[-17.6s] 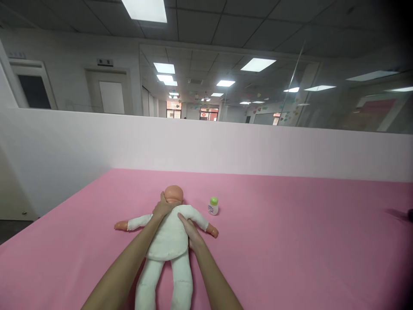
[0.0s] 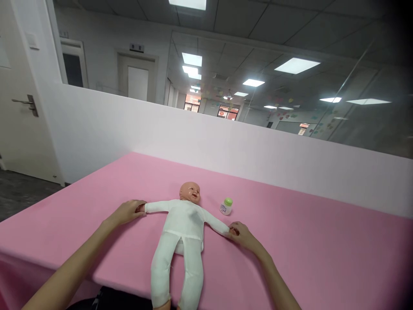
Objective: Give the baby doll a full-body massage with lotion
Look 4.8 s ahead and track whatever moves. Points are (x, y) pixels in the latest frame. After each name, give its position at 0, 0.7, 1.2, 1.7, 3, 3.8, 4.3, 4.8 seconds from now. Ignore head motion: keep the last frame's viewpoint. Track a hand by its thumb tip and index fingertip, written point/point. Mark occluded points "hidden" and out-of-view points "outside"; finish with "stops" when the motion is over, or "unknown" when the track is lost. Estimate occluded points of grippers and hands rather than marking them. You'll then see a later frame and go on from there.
left hand: (146, 212)/(145, 212) (168, 198)/(167, 193) (175, 207)/(175, 206) (142, 196)/(139, 198) (142, 198)/(140, 201) (173, 206)/(171, 204) (141, 200)/(139, 200) (182, 223)/(185, 226)

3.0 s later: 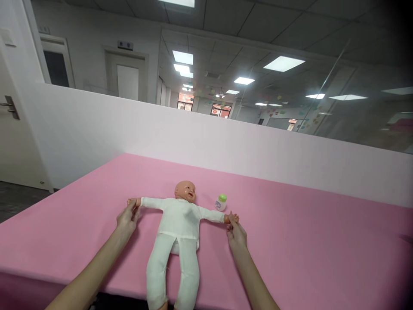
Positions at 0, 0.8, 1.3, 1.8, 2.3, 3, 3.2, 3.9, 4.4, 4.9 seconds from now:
left hand: (136, 200)/(134, 202) (168, 206)/(166, 204) (135, 201)/(133, 202) (177, 222)/(180, 225) (138, 201)/(136, 202) (178, 223)/(177, 228) (167, 209)/(165, 209) (167, 207)/(163, 207) (156, 203)/(152, 203) (145, 197)/(141, 199)
right hand: (229, 214)/(231, 217) (206, 215)/(207, 213) (230, 213)/(232, 216) (188, 233)/(180, 233) (230, 216)/(231, 219) (189, 233)/(182, 234) (207, 217)/(209, 214) (203, 220)/(205, 218) (218, 214)/(222, 214) (225, 212)/(227, 214)

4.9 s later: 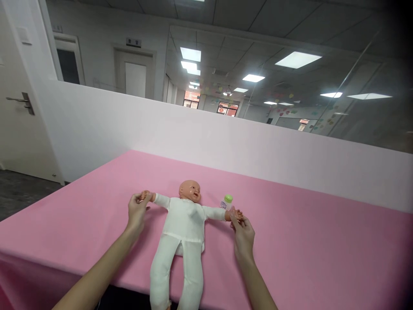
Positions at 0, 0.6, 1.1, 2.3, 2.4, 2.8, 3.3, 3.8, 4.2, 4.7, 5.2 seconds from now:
left hand: (151, 194)/(147, 196) (169, 205)/(168, 204) unknown
right hand: (231, 214)/(233, 215) (213, 220)/(216, 216) (232, 220)/(235, 228) (230, 209)/(226, 196) (230, 208)/(226, 196) (198, 205)/(202, 189) (186, 206)/(193, 187) (199, 216)/(202, 208) (215, 219)/(222, 209) (191, 216)/(195, 205) (211, 217)/(219, 207)

